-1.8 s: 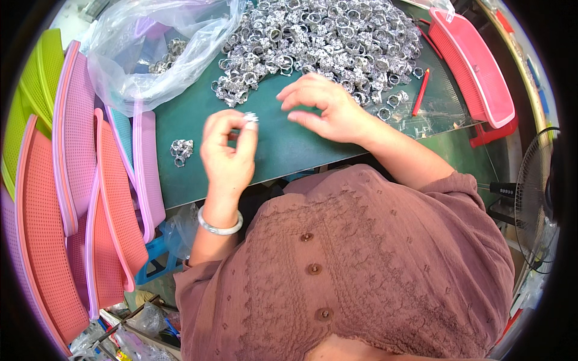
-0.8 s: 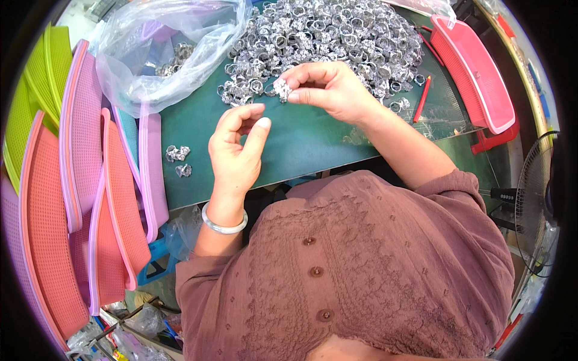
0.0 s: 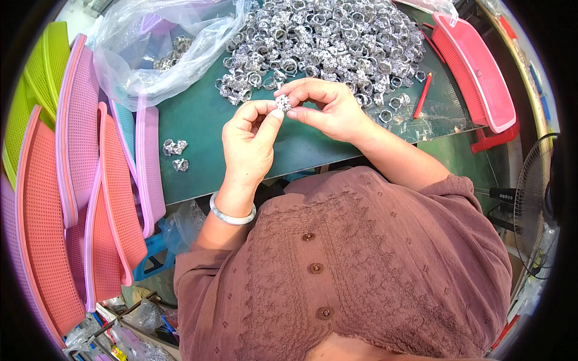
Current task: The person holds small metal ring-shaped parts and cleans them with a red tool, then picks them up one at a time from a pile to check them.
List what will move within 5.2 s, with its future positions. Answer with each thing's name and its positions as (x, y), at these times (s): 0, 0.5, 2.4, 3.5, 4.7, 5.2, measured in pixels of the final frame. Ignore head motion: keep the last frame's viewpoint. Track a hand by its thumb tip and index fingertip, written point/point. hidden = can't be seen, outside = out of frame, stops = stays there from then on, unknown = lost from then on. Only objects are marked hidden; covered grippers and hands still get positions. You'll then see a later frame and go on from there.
silver ornate ring: (284, 103) (284, 105) (285, 107) (272, 125) hidden hidden
left hand: (279, 112)/(279, 106) (279, 114)/(279, 111) (281, 115)/(282, 110) (255, 119)/(272, 106) (281, 119)/(284, 115) (279, 118)/(283, 115)
right hand: (293, 115)/(290, 107) (293, 116)/(292, 111) (294, 118)/(294, 111) (291, 95)/(283, 89) (292, 107)/(282, 111) (291, 110)/(283, 115)

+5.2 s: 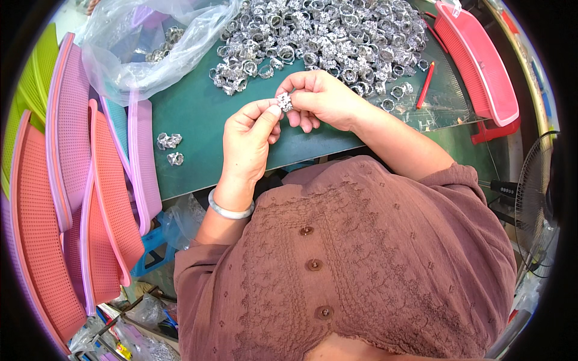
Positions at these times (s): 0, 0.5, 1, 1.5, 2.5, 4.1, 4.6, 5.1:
silver ornate ring: (284, 102) (285, 103) (285, 102) (285, 100) (274, 111) hidden hidden hidden
silver ornate ring: (266, 71) (266, 71) (266, 71) (266, 71) (266, 71) (274, 99) stops
right hand: (289, 99)/(280, 104) (288, 99)/(281, 104) (288, 100)/(281, 105) (289, 98)/(279, 101) (284, 105)/(277, 104) (282, 103)/(274, 90) stops

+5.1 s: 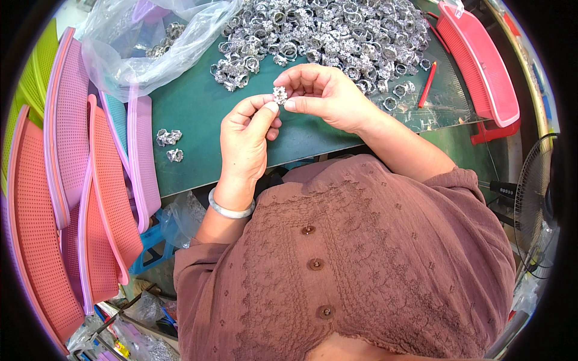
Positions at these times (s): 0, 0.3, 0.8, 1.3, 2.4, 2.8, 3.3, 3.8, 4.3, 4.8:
silver ornate ring: (280, 95) (280, 94) (264, 99) (240, 102) hidden hidden hidden hidden hidden hidden
right hand: (288, 105)/(277, 87) (287, 106)/(278, 89) (296, 88)/(289, 78) (265, 72)/(253, 61) (292, 106)/(291, 97) (298, 105)/(288, 77) (294, 108)/(285, 81) (293, 110)/(283, 89) stops

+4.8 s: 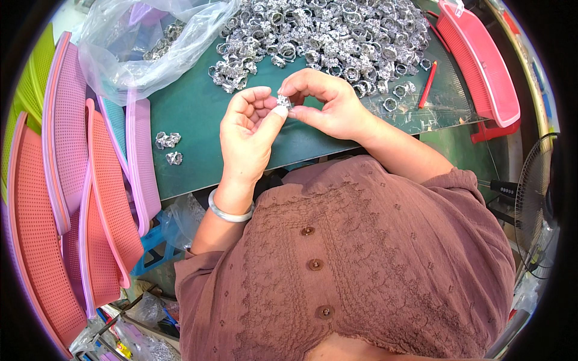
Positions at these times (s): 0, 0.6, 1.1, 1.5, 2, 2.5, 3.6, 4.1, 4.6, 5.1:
silver ornate ring: (284, 102) (269, 109) (261, 126) (258, 124) (255, 121) (251, 119) (254, 121) (265, 124) (258, 127) (253, 129)
silver ornate ring: (278, 61) (278, 61) (270, 79) (276, 86) (278, 92) (277, 94) (274, 95) (271, 97) (256, 109) (253, 112)
left hand: (279, 108)/(271, 91) (261, 109)/(275, 99) (259, 109)/(266, 98) (265, 102)/(267, 96) (272, 104)/(272, 101) (272, 105)/(272, 103) (276, 104)/(273, 102) (261, 102)/(272, 98) (258, 107)/(269, 99) (248, 111)/(263, 99)
right hand: (293, 113)/(285, 95) (299, 82)/(284, 68) (283, 86)/(272, 76) (285, 99)/(275, 93) (288, 105)/(279, 96) (288, 106)/(279, 97) (289, 107)/(282, 97) (297, 87)/(286, 77) (300, 80)/(288, 69) (297, 67)/(288, 58)

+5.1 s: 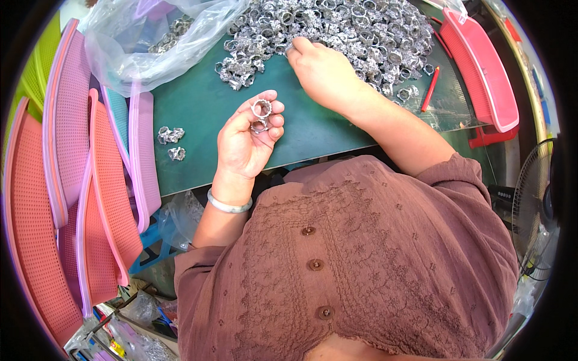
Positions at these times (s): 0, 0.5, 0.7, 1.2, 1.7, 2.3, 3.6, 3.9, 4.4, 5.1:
silver ornate ring: (291, 51) (286, 76) (284, 85) (284, 89) (284, 90) (285, 91) (274, 89) (272, 90) (265, 103) hidden
silver ornate ring: hidden hidden hidden (297, 55) (297, 55) (297, 55) (297, 55) (297, 55) (297, 55) (279, 84)
left hand: (255, 107)/(271, 97) (267, 104)/(271, 95) (275, 98)/(277, 91) (273, 97)/(276, 95) (277, 99)/(276, 95) (277, 100)/(278, 96) (264, 94)/(274, 92) (261, 97)/(274, 92) (255, 98)/(274, 91) (264, 99)/(270, 94)
right hand: (304, 67)/(295, 58) (297, 75)/(284, 76) (298, 79)/(282, 79) (296, 87)/(287, 93) (297, 90)/(286, 95) (298, 90)/(288, 95) (303, 87)/(289, 74) (304, 84)/(291, 75) (314, 67)/(305, 60) (300, 91)/(287, 85)

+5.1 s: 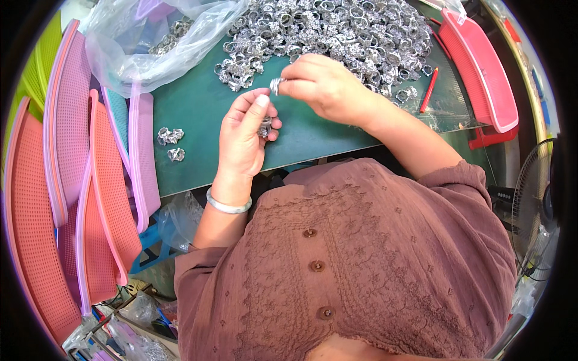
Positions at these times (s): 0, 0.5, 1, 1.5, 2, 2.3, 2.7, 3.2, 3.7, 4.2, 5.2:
silver ornate ring: (277, 86) (284, 99) (285, 99) (285, 100) (283, 100) (273, 98) (262, 113) hidden hidden hidden hidden
left hand: (263, 100)/(269, 96) (282, 108)/(277, 96) (281, 109)/(277, 97) (281, 109)/(279, 99) (285, 107)/(281, 101) (262, 100)/(275, 95) (247, 104)/(269, 92) (245, 105)/(258, 100) (263, 104)/(268, 98) (278, 106)/(276, 99) (280, 104)/(280, 102)
right hand: (299, 92)/(286, 86) (295, 111)/(293, 101) (294, 110)/(293, 102) (296, 110)/(293, 103) (296, 108)/(292, 102) (306, 97)/(299, 90) (301, 79)/(292, 70) (269, 68)/(264, 62) (285, 86)/(274, 79) (287, 92)/(278, 87) (286, 93)/(278, 90)

